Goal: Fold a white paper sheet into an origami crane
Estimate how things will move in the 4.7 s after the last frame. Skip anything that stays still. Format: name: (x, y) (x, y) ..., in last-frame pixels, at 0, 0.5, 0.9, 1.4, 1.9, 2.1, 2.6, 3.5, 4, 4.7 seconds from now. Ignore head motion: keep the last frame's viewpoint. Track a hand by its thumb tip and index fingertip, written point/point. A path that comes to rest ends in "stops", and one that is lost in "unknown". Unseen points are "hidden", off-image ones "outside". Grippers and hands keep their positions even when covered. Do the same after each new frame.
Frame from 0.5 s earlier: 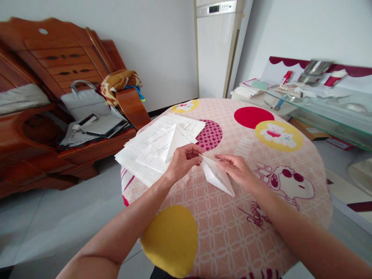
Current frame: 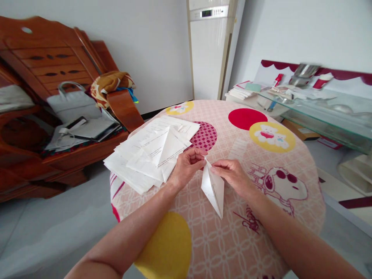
white folded origami paper: (213, 187) (214, 192) (214, 193) (214, 193) (213, 192) (211, 184) (211, 189) (210, 187) (220, 181) (221, 176)
left hand: (209, 163)/(207, 156) (207, 164)/(209, 156) (209, 164)/(210, 155) (207, 163)/(205, 154) (203, 161)/(200, 156) (197, 158)/(195, 153) (198, 169)/(200, 162) (196, 168)/(209, 168) (206, 175)/(205, 177) (209, 175)/(214, 174)
right hand: (211, 169)/(208, 171) (208, 171)/(209, 176) (208, 171)/(209, 176) (207, 171)/(209, 178) (208, 173)/(206, 173) (210, 176)/(207, 164) (218, 187)/(209, 173) (226, 212)/(213, 198) (232, 183)/(225, 182) (230, 172)/(228, 175)

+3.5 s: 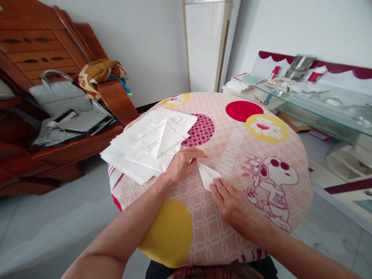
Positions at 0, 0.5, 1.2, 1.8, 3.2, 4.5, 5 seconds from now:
white folded origami paper: (208, 176) (218, 170) (218, 166) stops
left hand: (194, 158)/(207, 158) (204, 165)/(203, 167) (207, 165)/(212, 164) (211, 168)/(216, 167) (216, 173)/(222, 161) (217, 172)/(221, 158) (213, 169)/(217, 159)
right hand: (223, 198)/(211, 186) (229, 172)/(223, 171) (227, 163)/(225, 165) (236, 167)/(228, 170) (238, 164)/(232, 166) (232, 161)/(231, 163) (228, 162)/(222, 158)

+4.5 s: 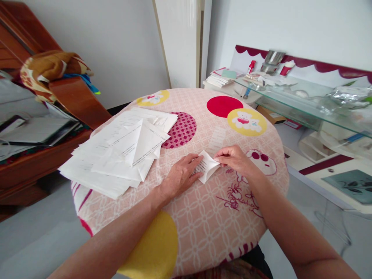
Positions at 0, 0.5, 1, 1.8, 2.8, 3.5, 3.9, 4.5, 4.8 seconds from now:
white folded origami paper: (207, 166) (204, 166) (204, 165) (203, 166) (203, 165) (198, 166) (197, 164) stops
left hand: (201, 172)/(204, 158) (197, 170)/(200, 159) (193, 168)/(199, 162) (194, 170)/(197, 166) (191, 174)/(197, 170) (191, 167)/(202, 147) (183, 163)/(193, 160) (184, 163)/(192, 161) (183, 164)/(195, 156)
right hand: (215, 159)/(214, 162) (211, 162)/(204, 157) (208, 167)/(201, 169) (205, 172)/(201, 178) (208, 175)/(203, 182) (203, 172)/(198, 173) (207, 171)/(202, 178) (204, 163)/(200, 167) (202, 163)/(199, 167)

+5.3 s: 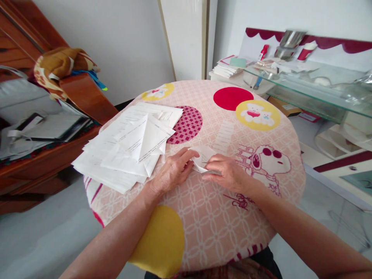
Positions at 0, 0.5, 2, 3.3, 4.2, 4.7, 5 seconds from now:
left hand: (190, 162)/(198, 158) (184, 159)/(192, 155) (187, 161)/(194, 158) (188, 154)/(186, 159) (195, 156)/(194, 158) (191, 163)/(198, 158) (195, 166)/(204, 163)
right hand: (204, 174)/(210, 177) (204, 171)/(208, 175) (210, 171)/(207, 166) (214, 167)/(207, 165) (214, 167)/(206, 160) (213, 168)/(210, 170) (215, 169)/(214, 174)

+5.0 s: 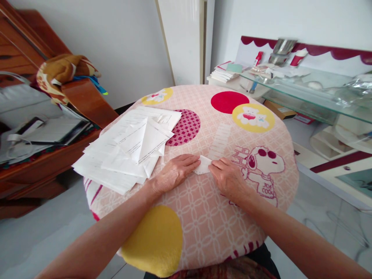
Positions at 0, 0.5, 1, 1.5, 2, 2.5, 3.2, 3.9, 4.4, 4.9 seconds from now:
white folded origami paper: (203, 165) (203, 165) (207, 165) (197, 166) (192, 165) stops
left hand: (193, 167)/(202, 164) (191, 167)/(197, 166) (192, 171)/(203, 167) (190, 166)/(197, 163) (180, 163)/(182, 161) (182, 162)/(184, 161) (180, 162)/(181, 161) (178, 162)/(182, 159) (179, 162)/(180, 162) (177, 163)/(178, 164)
right hand: (213, 170)/(211, 174) (217, 171)/(215, 176) (235, 170)/(227, 167) (199, 181)/(197, 161) (199, 184)/(194, 162) stops

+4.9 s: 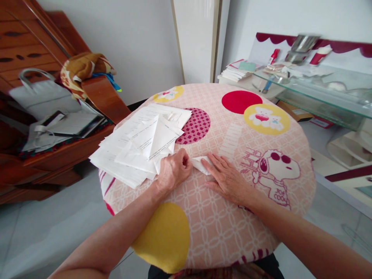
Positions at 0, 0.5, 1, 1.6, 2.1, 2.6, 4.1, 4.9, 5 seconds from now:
white folded origami paper: (201, 164) (200, 165) (197, 164) (197, 164) (197, 164) (207, 162) (210, 176) stops
left hand: (186, 161)/(186, 162) (186, 161)/(185, 162) (182, 161)/(183, 164) (188, 158)/(187, 158) (191, 160)/(189, 161) (199, 157)/(194, 153) (210, 183)/(213, 173) stops
right hand: (206, 183)/(202, 161) (206, 183)/(201, 163) (201, 185)/(197, 164) (199, 184)/(195, 163) (198, 184)/(195, 162) (213, 158)/(208, 155) (197, 153)/(202, 155) (198, 152)/(205, 157) (198, 152)/(206, 157)

